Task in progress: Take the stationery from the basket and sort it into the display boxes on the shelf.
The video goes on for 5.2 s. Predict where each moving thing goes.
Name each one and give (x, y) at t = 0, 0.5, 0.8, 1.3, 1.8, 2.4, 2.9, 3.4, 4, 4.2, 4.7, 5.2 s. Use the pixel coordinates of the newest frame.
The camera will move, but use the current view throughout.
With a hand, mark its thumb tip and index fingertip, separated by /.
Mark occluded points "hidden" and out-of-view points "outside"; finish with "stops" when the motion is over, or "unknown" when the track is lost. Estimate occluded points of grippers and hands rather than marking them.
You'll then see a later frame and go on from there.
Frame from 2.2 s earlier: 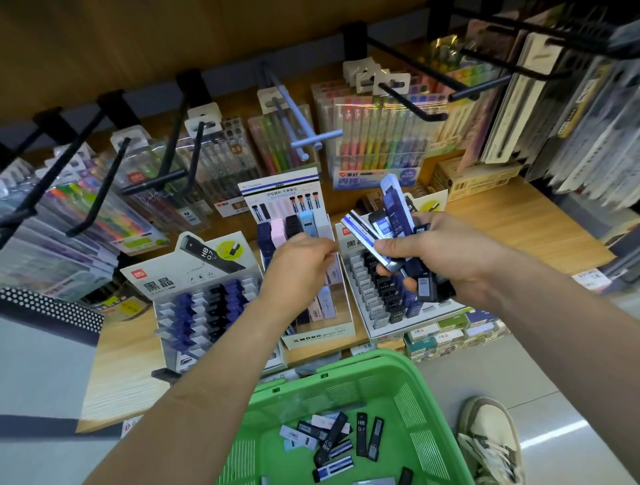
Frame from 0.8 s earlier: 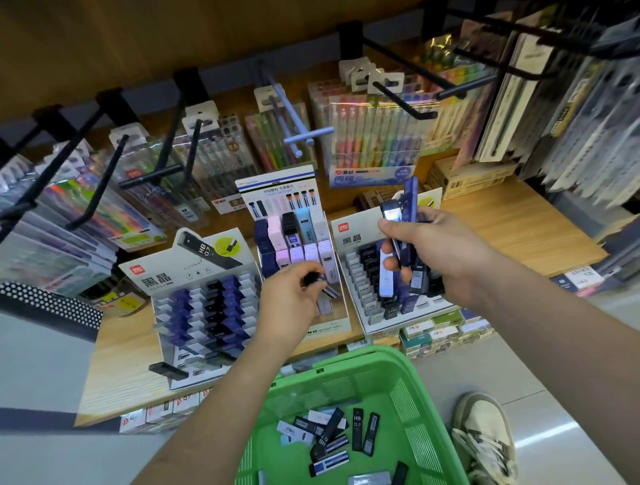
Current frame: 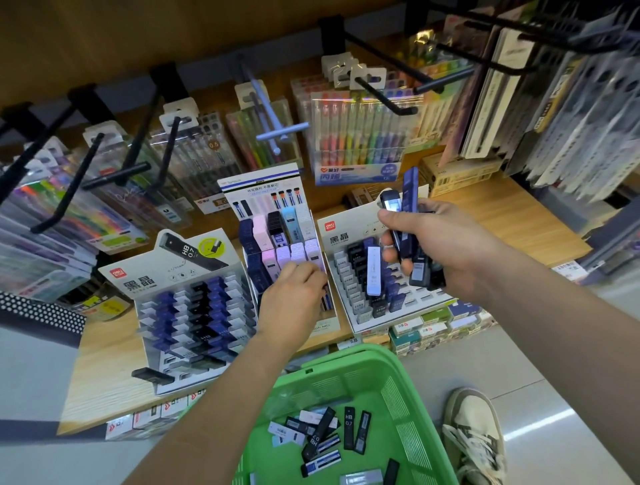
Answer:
light blue lead case: (374, 271) (377, 266) (375, 263) (328, 291) (281, 301) hidden hidden hidden hidden hidden hidden hidden
blue-and-white striped lead case: (393, 210) (409, 207) (411, 214) (351, 254) (350, 239) (346, 235) (337, 264) (307, 294) (325, 296) hidden hidden hidden
dark blue HB lead case: (409, 200) (424, 200) (422, 205) (363, 240) (363, 229) (358, 224) (345, 241) (381, 203) (372, 233) (362, 241) (296, 292) (185, 340)
translucent grey lead case: (419, 270) (439, 273) (452, 279) (419, 306) (395, 287) (394, 289) (401, 299) (411, 276) (408, 281) (408, 283) (367, 318) (294, 357)
left hand: (318, 292)/(320, 282) (379, 282)/(370, 267) (344, 255)/(359, 265) (297, 287)/(303, 278) (267, 295)/(273, 290) (301, 289)/(309, 278) (300, 247)/(315, 249) (290, 285)/(297, 275) (323, 300)/(321, 288) (327, 287)/(323, 284) (255, 259)/(264, 244) (127, 328)/(145, 308)
right hand: (376, 212)/(375, 214) (386, 218)/(394, 221) (395, 227)/(402, 224) (341, 284)/(345, 272) (343, 258)/(351, 247) (332, 245)/(340, 245) (333, 285)/(331, 263) (354, 210)/(364, 221) (357, 219)/(354, 239) (343, 237)/(355, 243) (284, 282)/(269, 290) (204, 334)/(204, 334)

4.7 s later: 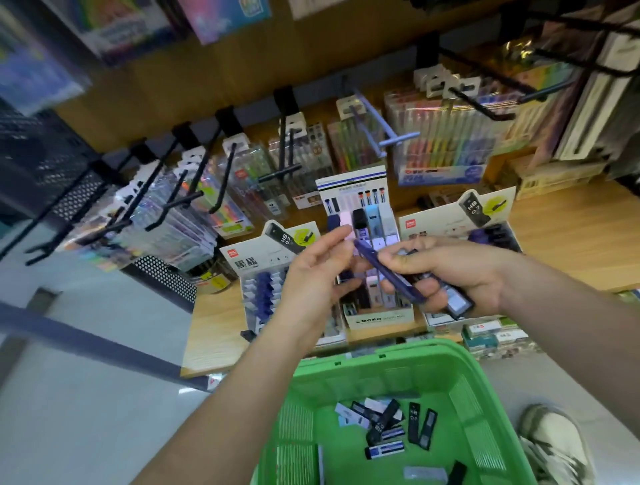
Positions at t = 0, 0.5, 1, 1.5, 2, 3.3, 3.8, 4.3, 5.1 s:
dark blue HB lead case: (388, 272) (300, 301) (236, 319) (257, 327) (258, 330) (258, 334) (260, 339) (263, 340) hidden
black HB lead case: hidden hidden hidden hidden hidden hidden hidden (359, 317) (283, 350)
translucent grey lead case: (453, 298) (387, 324) (352, 303) (353, 294) (357, 303) (352, 314) (352, 316) (349, 321) (333, 338)
black HB lead case: hidden hidden (365, 317) (381, 316) (388, 325) (384, 333) (383, 333) (382, 338) (363, 379)
left hand: (351, 244)/(357, 232) (263, 285)/(273, 273) (215, 306)/(219, 299) (248, 319)/(255, 314) (245, 316)/(255, 310) (248, 323)/(256, 320) (248, 327)/(257, 322) (258, 332)/(262, 328) (264, 347)/(277, 375)
right hand: (380, 262)/(364, 269) (315, 297)/(312, 299) (331, 288)/(319, 280) (330, 276)/(325, 278) (327, 284)/(324, 290) (317, 295)/(311, 303) (318, 296)/(311, 304) (321, 304)/(316, 306) (295, 340)/(284, 314)

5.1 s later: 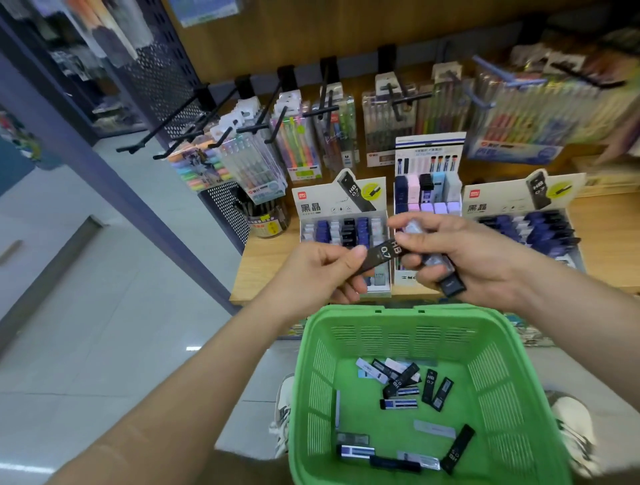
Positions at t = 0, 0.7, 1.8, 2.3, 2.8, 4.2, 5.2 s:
black HB lead case: (379, 255) (448, 276) (572, 245) hidden hidden hidden hidden
translucent grey lead case: (428, 249) (507, 283) outside outside (597, 241) hidden hidden
black HB lead case: (451, 284) (522, 313) outside outside outside outside (619, 240)
left hand: (362, 251)/(369, 276) (439, 255)/(451, 240) (579, 240)/(577, 239) outside (581, 247)/(596, 229) (539, 220)/(520, 226) (629, 268)/(639, 250)
right hand: (397, 243)/(381, 228) (481, 271)/(474, 257) outside outside (629, 244)/(622, 259) outside (618, 248)/(622, 244)

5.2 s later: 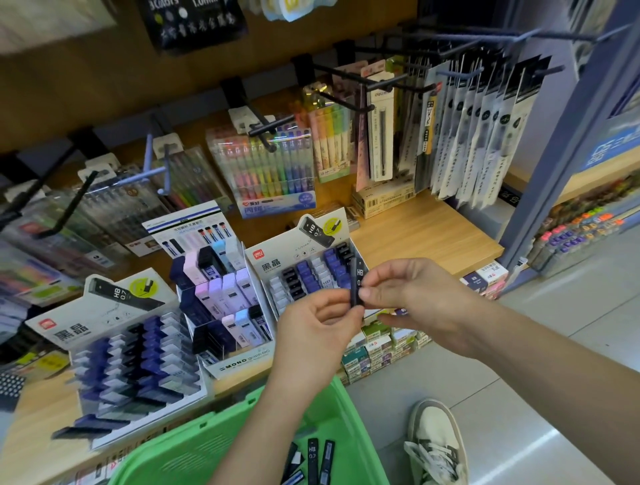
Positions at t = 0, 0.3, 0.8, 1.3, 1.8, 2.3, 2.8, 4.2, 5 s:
black HB lead case: (355, 283) (354, 297) (358, 281) (366, 286) stops
left hand: (368, 310)/(366, 293) (350, 292)/(346, 274) (352, 272)/(353, 260) (367, 277)/(371, 267) (350, 287)/(357, 277) outside/(259, 480) outside/(277, 451) outside (141, 482)/(178, 468)
right hand: (354, 293)/(359, 286) (354, 308)/(360, 290) (407, 269)/(400, 261) (380, 304)/(379, 295) (396, 307)/(390, 297) outside/(319, 466) outside/(318, 483) outside outside

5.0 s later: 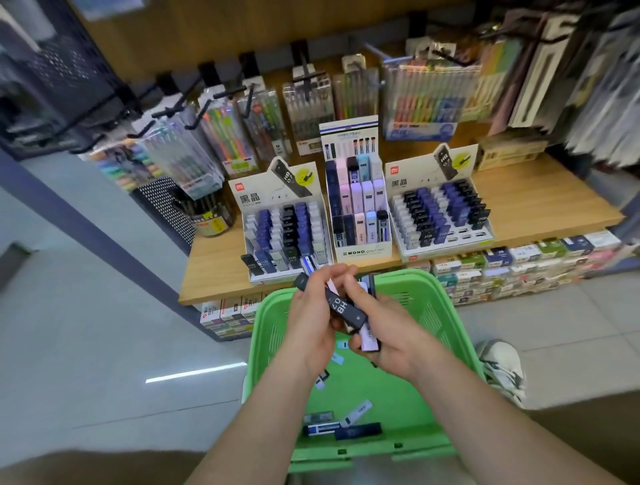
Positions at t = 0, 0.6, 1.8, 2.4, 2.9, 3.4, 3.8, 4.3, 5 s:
black HB lead case: (334, 302) (330, 264) (229, 218) (245, 238) (247, 248) (247, 251) hidden hidden hidden
blue-and-white striped lead case: (311, 267) hidden (311, 180) (292, 203) (287, 205) (284, 214) (283, 218) (309, 210) (367, 174)
pale pink lead case: hidden (341, 241) (325, 176) (306, 195) (303, 197) (303, 199) (308, 191) (346, 188) (408, 169)
bunch of lilac and dark lead cases: (367, 320) (361, 274) (337, 203) (321, 217) (317, 220) (319, 223) (322, 220) (363, 212) (434, 193)
left hand: (335, 270)/(353, 272) (333, 220)/(336, 252) (228, 209)/(229, 200) (244, 235)/(246, 228) (245, 247)/(248, 240) (244, 246)/(248, 246) (281, 216)/(280, 209) (317, 197)/(318, 177) (350, 157)/(350, 151)
right hand: (337, 278)/(331, 299) (321, 252)/(313, 265) (301, 191)/(305, 194) (284, 210)/(288, 211) (281, 214)/(284, 213) (281, 225)/(288, 214) (286, 218)/(289, 212) (326, 205)/(327, 202) (389, 182)/(393, 186)

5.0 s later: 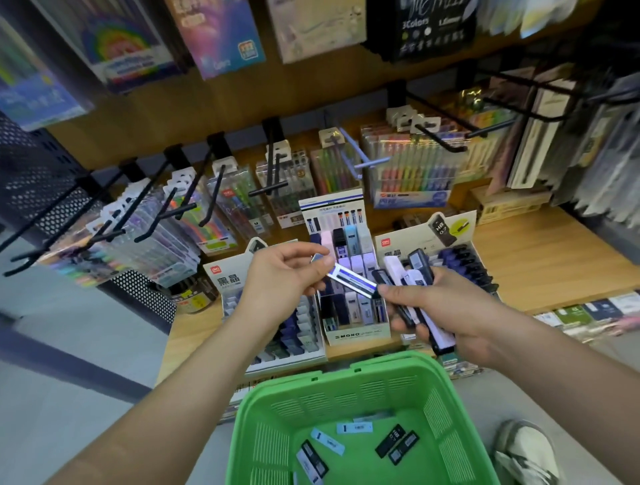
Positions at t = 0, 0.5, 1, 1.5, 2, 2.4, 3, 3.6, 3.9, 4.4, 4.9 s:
blue-and-white striped lead case: (349, 279) (365, 307) (378, 307) hidden hidden hidden hidden hidden hidden hidden hidden
black HB lead case: (392, 292) (437, 266) (431, 266) (410, 273) (392, 273) (373, 282) (340, 303) (315, 286) (388, 279) (477, 293) (495, 300)
pale pink lead case: (397, 274) (445, 250) (446, 245) (438, 249) (419, 246) (406, 254) (413, 254) (389, 263) (472, 246) (546, 273) (535, 288)
bunch of lilac and dark lead cases: (430, 305) (474, 278) (470, 277) (463, 283) (446, 279) (435, 287) (443, 284) (427, 277) (517, 248) (586, 292) (575, 303)
left hand: (328, 259)/(328, 252) (359, 298)/(362, 291) (378, 301)/(380, 294) (394, 266)/(398, 250) (379, 282)/(392, 296) (359, 271)/(361, 250) (333, 294)/(336, 285) (309, 278)/(321, 268) (376, 270)/(383, 262) (474, 283)/(474, 274) (499, 286)/(498, 283)
right hand: (375, 290)/(381, 293) (427, 265)/(423, 265) (424, 267)/(421, 261) (408, 278)/(418, 265) (392, 262)/(396, 264) (383, 262)/(386, 266) (401, 269)/(398, 260) (375, 254)/(385, 267) (469, 251)/(484, 245) (540, 281)/(567, 283) (536, 292)/(546, 290)

